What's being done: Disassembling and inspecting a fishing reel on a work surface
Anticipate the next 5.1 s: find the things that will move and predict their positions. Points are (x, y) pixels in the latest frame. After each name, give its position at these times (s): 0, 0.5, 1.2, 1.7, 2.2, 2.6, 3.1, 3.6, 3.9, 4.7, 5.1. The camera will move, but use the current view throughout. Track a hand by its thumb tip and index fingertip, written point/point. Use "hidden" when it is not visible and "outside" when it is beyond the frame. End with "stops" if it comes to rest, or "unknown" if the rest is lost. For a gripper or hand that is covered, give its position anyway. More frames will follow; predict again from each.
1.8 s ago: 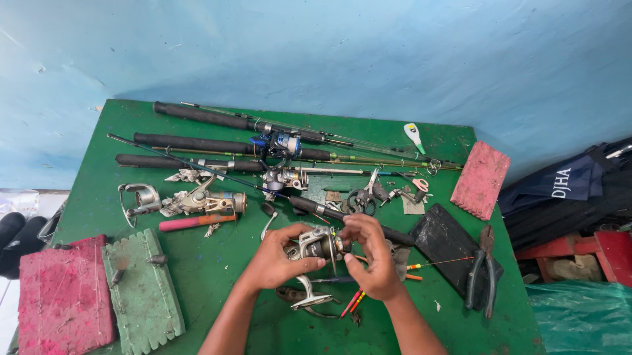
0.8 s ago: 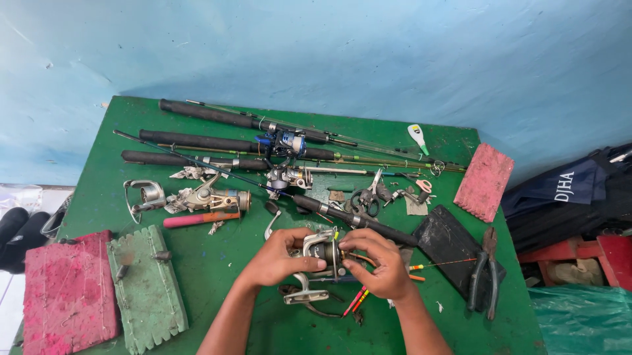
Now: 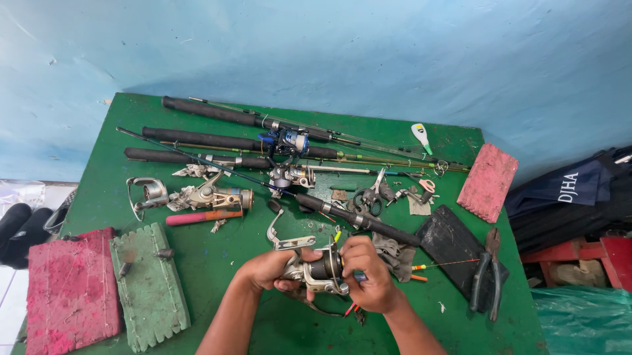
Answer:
silver spinning reel body: (310, 271) (319, 252) (318, 253) (319, 256) (318, 251) (318, 249) (319, 253) (319, 252) (318, 250) (316, 253) (283, 223)
dark metal reel spool: (328, 265) (335, 251) (334, 253) (336, 255) (334, 251) (334, 247) (335, 252) (335, 251) (335, 249) (333, 251) (294, 214)
small round drag knob: (343, 262) (348, 250) (348, 251) (348, 249) (348, 248) (348, 247) (349, 248) (349, 249) (348, 248) (353, 245) (332, 245)
left hand: (311, 253)/(315, 280) (322, 258)/(323, 251) (322, 260)/(323, 253) (323, 260)/(329, 256) (323, 258)/(327, 250) (321, 256)/(326, 246) (323, 259)/(328, 252) (324, 260)/(324, 252) (322, 257)/(325, 250) (320, 258)/(327, 249) (280, 230)/(291, 209)
right hand: (341, 273)/(344, 272) (363, 238)/(345, 242) (350, 259)/(346, 244) (348, 271)/(351, 264) (349, 245)/(340, 234) (347, 249)/(341, 238) (348, 265)/(350, 249) (349, 249)/(344, 243) (348, 256)/(344, 239) (355, 252)/(356, 245) (331, 254)/(335, 240)

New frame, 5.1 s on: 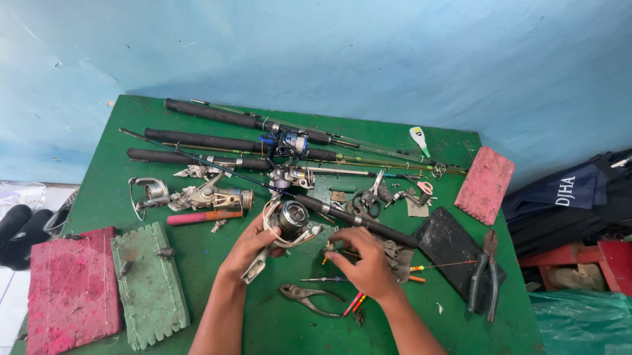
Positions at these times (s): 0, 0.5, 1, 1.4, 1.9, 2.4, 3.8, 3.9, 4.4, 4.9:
silver spinning reel body: (281, 225) (286, 238) (303, 242) (315, 247) (312, 247) (274, 232) (281, 229) (281, 229) (278, 226) (299, 245)
dark metal reel spool: (292, 216) (297, 234) (321, 235) (336, 246) (373, 225) (329, 239) (323, 238) stops
small round drag knob: (330, 247) hidden hidden hidden hidden (313, 264) (313, 264) (313, 264) (313, 264) hidden
rusty metal slip-joint pliers: (302, 295) (302, 295) (302, 295) (302, 295) (302, 295) (302, 295) (299, 296) (299, 297) (321, 288) (360, 236)
left hand: (278, 232)/(290, 211) (283, 259)/(297, 226) (306, 253)/(318, 225) (324, 267)/(330, 243) (317, 268)/(328, 240) (272, 251)/(295, 226) (299, 250)/(301, 210) (300, 246)/(300, 214) (296, 242)/(290, 219) (298, 263)/(308, 237)
right hand: (328, 256)/(332, 242) (316, 271)/(320, 261) (348, 248)/(337, 229) (337, 263)/(337, 236) (384, 234)/(373, 220) (328, 256)/(336, 226) (313, 317)/(315, 289) (308, 316)/(310, 290) (334, 299)/(322, 288) (358, 247)/(353, 239)

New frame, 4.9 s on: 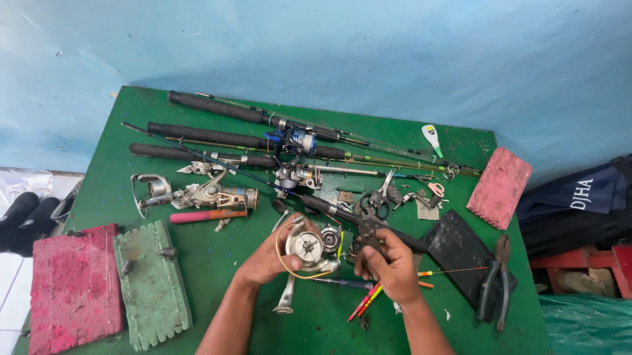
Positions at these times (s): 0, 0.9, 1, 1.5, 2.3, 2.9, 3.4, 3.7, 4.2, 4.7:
silver spinning reel body: (305, 248) (317, 246) (318, 246) (316, 240) (316, 242) (307, 267) (309, 250) (312, 248) (310, 251) (307, 251)
rusty metal slip-joint pliers: (368, 240) (350, 245) (351, 246) (358, 243) (344, 250) (339, 269) (341, 257) (341, 253) (340, 257) (338, 258)
left hand: (304, 268)/(315, 239) (314, 258)/(326, 218) (313, 256)/(326, 218) (310, 248)/(324, 217) (316, 257)/(325, 216) (307, 259)/(323, 262) (307, 255)/(324, 231) (307, 262)/(321, 225) (304, 253)/(320, 229) (303, 248)/(323, 229)
right hand: (366, 251)/(361, 242) (359, 257)/(356, 228) (366, 258)/(366, 241) (359, 263)/(359, 251) (350, 270)/(352, 259) (348, 274)/(349, 273) (348, 272)/(349, 263) stops

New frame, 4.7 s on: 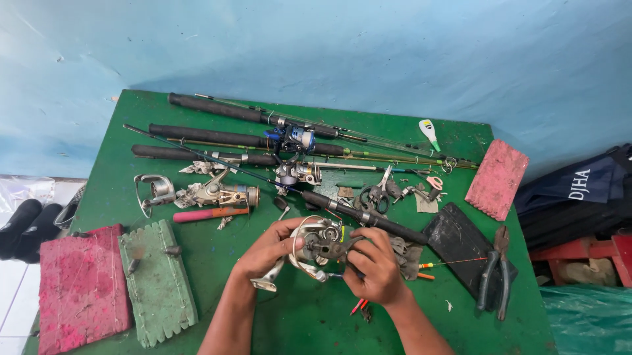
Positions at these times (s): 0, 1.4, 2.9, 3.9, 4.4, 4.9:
silver spinning reel body: (307, 247) (309, 245) (308, 247) (310, 241) (302, 267) (306, 246)
rusty metal slip-joint pliers: (338, 251) (335, 250) (334, 251) (336, 247) (332, 267) (333, 251)
left hand: (303, 243)/(323, 224) (306, 253)/(319, 219) (303, 249)/(321, 223) (306, 254)/(315, 217) (305, 248)/(323, 255) (301, 250)/(316, 221)
right hand: (346, 263)/(347, 256) (342, 267)/(344, 258) (340, 265)/(343, 260) (344, 265)/(345, 256) (343, 272)/(349, 271) (342, 269)/(345, 261)

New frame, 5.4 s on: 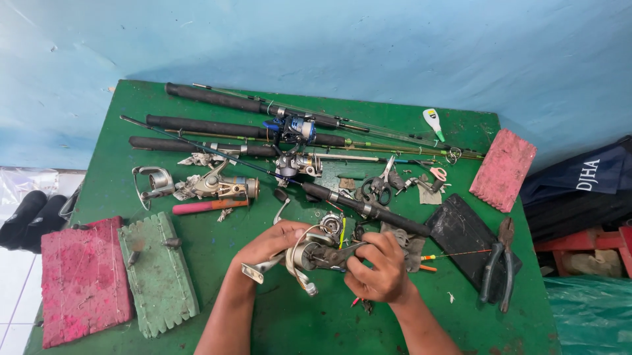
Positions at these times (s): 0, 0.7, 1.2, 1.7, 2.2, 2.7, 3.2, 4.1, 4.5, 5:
silver spinning reel body: (302, 256) (310, 237) (303, 259) (290, 225) (305, 216) (309, 218) (324, 236) (308, 225) (265, 193) (269, 192)
rusty metal slip-joint pliers: (334, 256) (336, 244) (334, 260) (324, 264) (292, 284) stops
left hand: (304, 237)/(323, 241) (306, 243)/(318, 212) (303, 237)/(322, 245) (282, 225)/(296, 198) (303, 233)/(306, 198) (309, 237)/(310, 200) (329, 254)/(336, 221) (306, 225)/(316, 203) (235, 188)/(275, 175) (249, 196)/(287, 183)
right hand: (348, 261)/(350, 261) (345, 262)/(347, 251) (344, 268)/(350, 265) (342, 274)/(339, 270) (306, 304)/(307, 292) (326, 273)/(328, 272) (343, 250)/(348, 236) (373, 234)/(372, 232) (310, 262)/(310, 255) (324, 239)/(329, 219)

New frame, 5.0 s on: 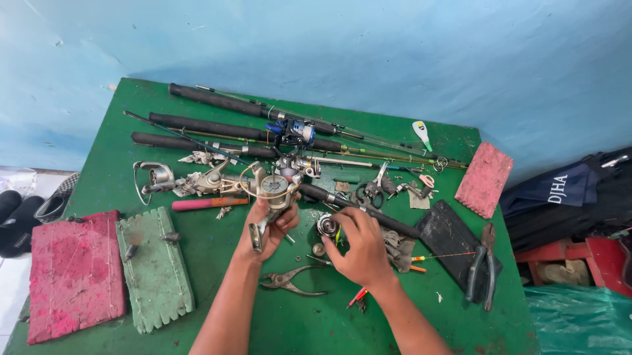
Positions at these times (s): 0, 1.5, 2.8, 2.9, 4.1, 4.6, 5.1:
silver spinning reel body: (274, 189) (334, 238) (334, 245) (334, 245) (330, 243) (329, 243) (318, 229)
left hand: (255, 193)/(290, 182) (320, 249)/(341, 230) (317, 245)/(329, 223) (317, 245)/(328, 223) (311, 239)/(325, 219) (310, 237)/(323, 219) (309, 229)/(322, 223)
right hand: (324, 236)/(329, 216) (335, 276)/(316, 206) (328, 252)/(326, 216) (328, 252)/(325, 217) (315, 256)/(325, 210) (318, 256)/(319, 213) (345, 223)/(335, 199)

